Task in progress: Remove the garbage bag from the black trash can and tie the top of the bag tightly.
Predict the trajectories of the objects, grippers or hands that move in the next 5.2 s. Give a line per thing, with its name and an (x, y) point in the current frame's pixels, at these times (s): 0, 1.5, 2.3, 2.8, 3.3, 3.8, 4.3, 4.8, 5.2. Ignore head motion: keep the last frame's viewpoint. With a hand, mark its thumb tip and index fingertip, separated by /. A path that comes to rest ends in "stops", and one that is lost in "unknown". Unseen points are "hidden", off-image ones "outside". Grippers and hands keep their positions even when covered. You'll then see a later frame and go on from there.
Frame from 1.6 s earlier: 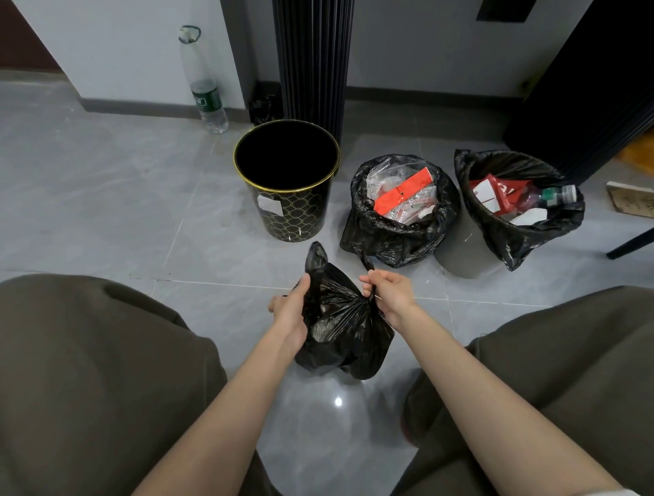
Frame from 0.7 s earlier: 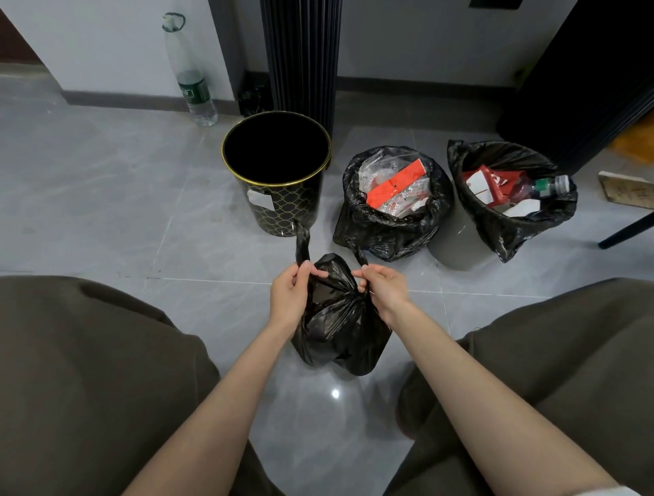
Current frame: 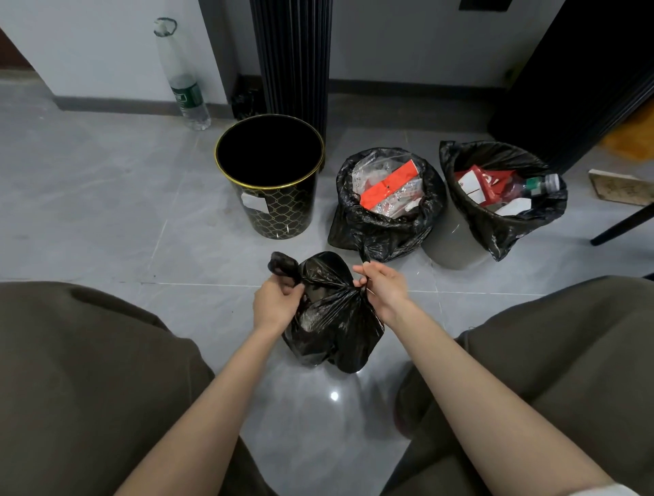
small black garbage bag: (331, 316) (331, 317) (339, 324) (340, 328) (334, 333) stops
left hand: (302, 283)/(294, 286) (303, 261)/(307, 263) (326, 278)/(327, 281) (324, 279)/(326, 286) (315, 291)/(323, 300) (318, 284)/(326, 269) (288, 283)/(294, 287) (297, 271)/(299, 278) (302, 277)/(300, 281)
right hand: (364, 265)/(357, 268) (359, 272)/(357, 270) (356, 282)/(348, 280) (329, 285)/(329, 288) (338, 276)/(333, 291) (346, 290)/(324, 276) (363, 285)/(354, 287) (365, 283)/(360, 283) (372, 284)/(368, 289)

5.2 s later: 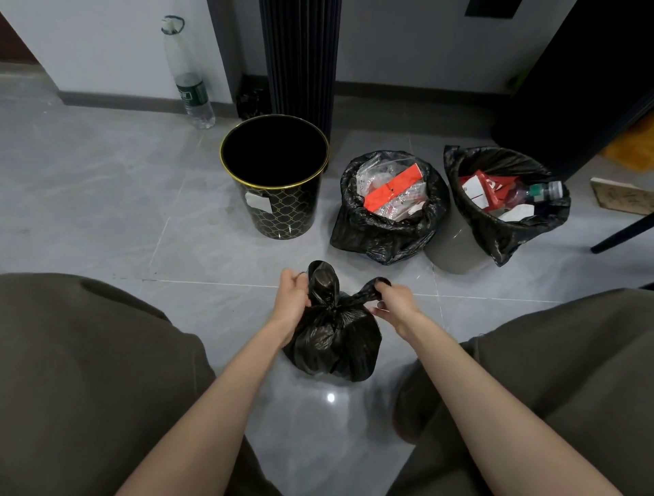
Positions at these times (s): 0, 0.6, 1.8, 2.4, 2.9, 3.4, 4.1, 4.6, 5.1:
left hand: (305, 278)/(303, 282) (335, 297)/(335, 293) (337, 295)/(340, 292) (336, 296)/(338, 293) (342, 293)/(341, 284) (340, 280)/(342, 280) (323, 281)/(329, 278) (301, 283)/(313, 272) (317, 261)/(322, 260)
right hand: (375, 286)/(371, 291) (360, 290)/(360, 298) (342, 280)/(342, 295) (348, 284)/(354, 309) (351, 264)/(350, 279) (350, 260)/(346, 277) (322, 298)/(322, 293) (328, 288)/(322, 291) (322, 309)/(331, 322)

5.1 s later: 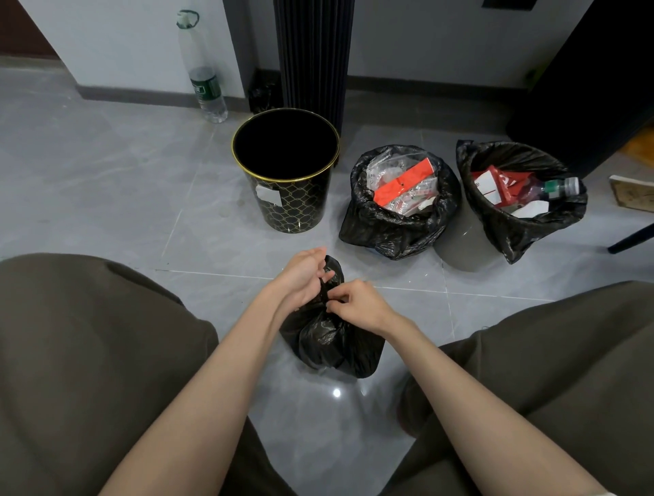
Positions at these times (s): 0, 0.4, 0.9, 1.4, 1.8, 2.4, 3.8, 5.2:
small black garbage bag: (331, 331) (334, 331) (337, 331) (337, 333) (337, 332) (335, 330) (337, 333) (305, 289)
left hand: (325, 253)/(330, 252) (331, 272)/(323, 258) (329, 289)/(329, 288) (315, 311)/(318, 313) (312, 274)/(325, 274) (329, 283)/(345, 285) (328, 302)/(336, 308) (283, 269)/(276, 243)
right hand: (330, 301)/(338, 314) (332, 288)/(333, 305) (339, 286)/(336, 289) (333, 298)/(338, 294) (359, 299)/(344, 298) (358, 302)/(351, 301) (355, 297)/(357, 297) (315, 262)/(322, 274)

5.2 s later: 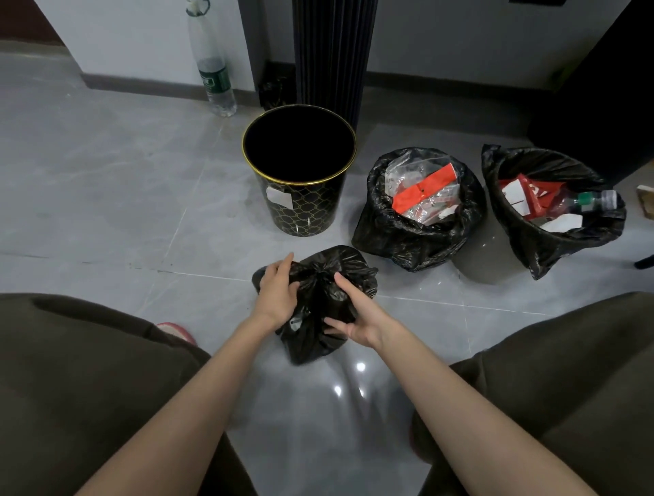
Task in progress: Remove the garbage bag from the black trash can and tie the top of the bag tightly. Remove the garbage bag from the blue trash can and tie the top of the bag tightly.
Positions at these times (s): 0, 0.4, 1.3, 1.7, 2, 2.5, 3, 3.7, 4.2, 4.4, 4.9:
small black garbage bag: (317, 302) (285, 251) (273, 222) (311, 220) stops
black garbage bag with red wrapper: (422, 207) (422, 207) (422, 207) (422, 207) (422, 207) (422, 207) (418, 217) (430, 204) (422, 205) (420, 207) (433, 193)
left hand: (295, 280)/(288, 251) (269, 237)/(261, 212) (287, 212)/(286, 192) (362, 211)/(362, 198) (381, 225)/(380, 219) (376, 274)/(374, 274) (380, 258)/(383, 260) (389, 179)/(382, 179) (383, 186)/(372, 198) (369, 183)/(363, 188) (389, 145)/(403, 149)
right hand: (330, 274)/(335, 286) (304, 230)/(309, 246) (361, 235)/(357, 236) (433, 228)/(426, 239) (436, 231)/(427, 235) (432, 281)/(428, 281) (441, 269)/(439, 270) (499, 200)/(496, 198) (472, 198)/(472, 205) (482, 200)/(479, 197) (491, 186)/(480, 181)

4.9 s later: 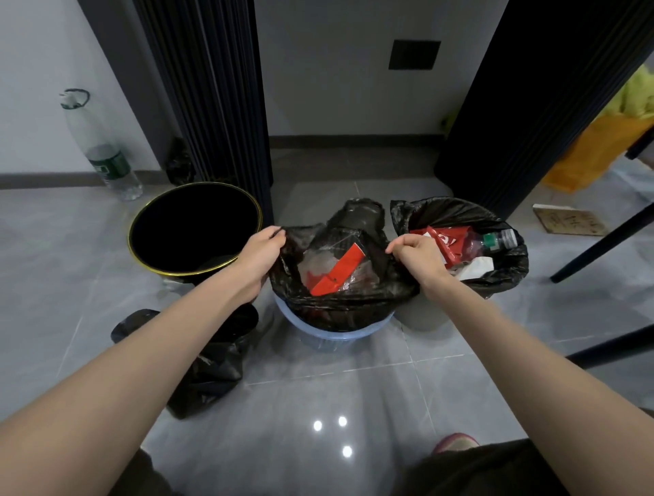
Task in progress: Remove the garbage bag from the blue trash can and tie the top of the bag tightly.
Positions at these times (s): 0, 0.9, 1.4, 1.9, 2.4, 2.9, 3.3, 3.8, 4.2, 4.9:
black garbage bag with red wrapper: (342, 272) (329, 292) (326, 299) (324, 317) (328, 313) (339, 292) (339, 267) (361, 216) (459, 191) (407, 283)
blue plastic mesh trash can: (334, 329) (334, 329) (334, 329) (334, 329) (344, 327) (355, 310) (342, 298) (298, 280) (321, 245) (309, 241)
left hand: (284, 231)/(300, 233) (287, 292)/(307, 283) (300, 293)/(308, 304) (312, 294)/(309, 292) (294, 293)/(276, 293) (314, 316)/(316, 319) (306, 304)/(308, 303) (292, 304)/(292, 295) (305, 275)/(308, 273) (303, 271)/(306, 265)
right hand: (398, 253)/(385, 252) (363, 293)/(347, 288) (349, 292)/(337, 286) (314, 321)/(313, 309) (342, 297)/(328, 291) (369, 272)/(354, 257) (389, 244)/(377, 222) (417, 196)/(404, 164) (423, 173)/(421, 151) (391, 293)/(388, 262)

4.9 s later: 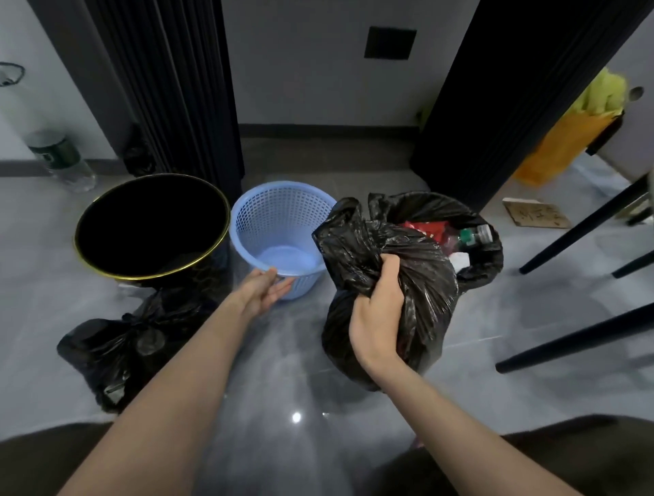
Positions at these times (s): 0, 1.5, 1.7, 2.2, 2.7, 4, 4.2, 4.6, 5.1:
black garbage bag with red wrapper: (388, 291) (249, 412) (243, 430) outside (250, 469) (247, 466) (251, 460) (258, 445) (266, 439)
left hand: (277, 270)/(280, 264) (163, 385)/(180, 378) (145, 383)/(172, 363) (155, 397)/(159, 414) (119, 389)/(142, 381) (106, 393)/(126, 367) (111, 396)/(131, 371) (122, 392)/(146, 370) (110, 401)/(131, 378)
right hand: (370, 296)/(366, 263) (284, 447)/(276, 402) (292, 432)/(288, 397) (339, 417)/(368, 383) (395, 360)/(386, 358) outside/(231, 355) (180, 491)/(236, 353) (144, 479)/(175, 406) (205, 420)/(201, 413)

